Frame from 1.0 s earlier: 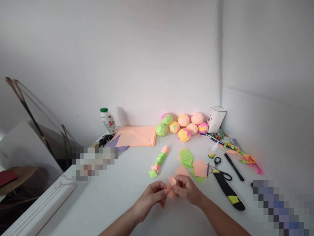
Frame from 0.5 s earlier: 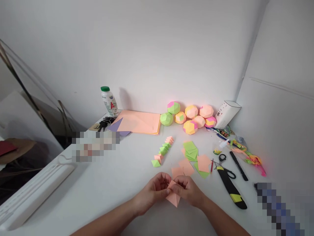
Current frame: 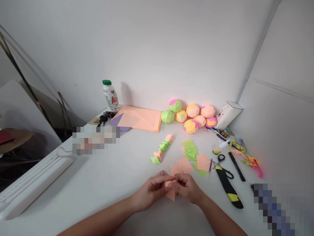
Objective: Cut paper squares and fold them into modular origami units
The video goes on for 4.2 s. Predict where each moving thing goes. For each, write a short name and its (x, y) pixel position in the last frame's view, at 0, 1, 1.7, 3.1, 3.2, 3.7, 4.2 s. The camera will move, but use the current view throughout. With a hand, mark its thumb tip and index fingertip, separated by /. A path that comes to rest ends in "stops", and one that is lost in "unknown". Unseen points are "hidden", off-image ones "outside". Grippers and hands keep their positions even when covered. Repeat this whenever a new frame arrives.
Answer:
small peach origami paper: (171, 191) (170, 184) (169, 185) (170, 190) (171, 190) (172, 189) (170, 191)
left hand: (169, 188)/(175, 179) (173, 188)/(177, 194) (172, 187)/(175, 195) (170, 181)/(168, 186) (170, 181)/(168, 186) (165, 174)/(162, 181) (166, 182)/(163, 185)
right hand: (171, 184)/(175, 189) (172, 183)/(174, 180) (172, 183)/(174, 185) (171, 183)/(169, 186) (171, 184)/(169, 186) (173, 181)/(172, 187) (171, 184)/(170, 189)

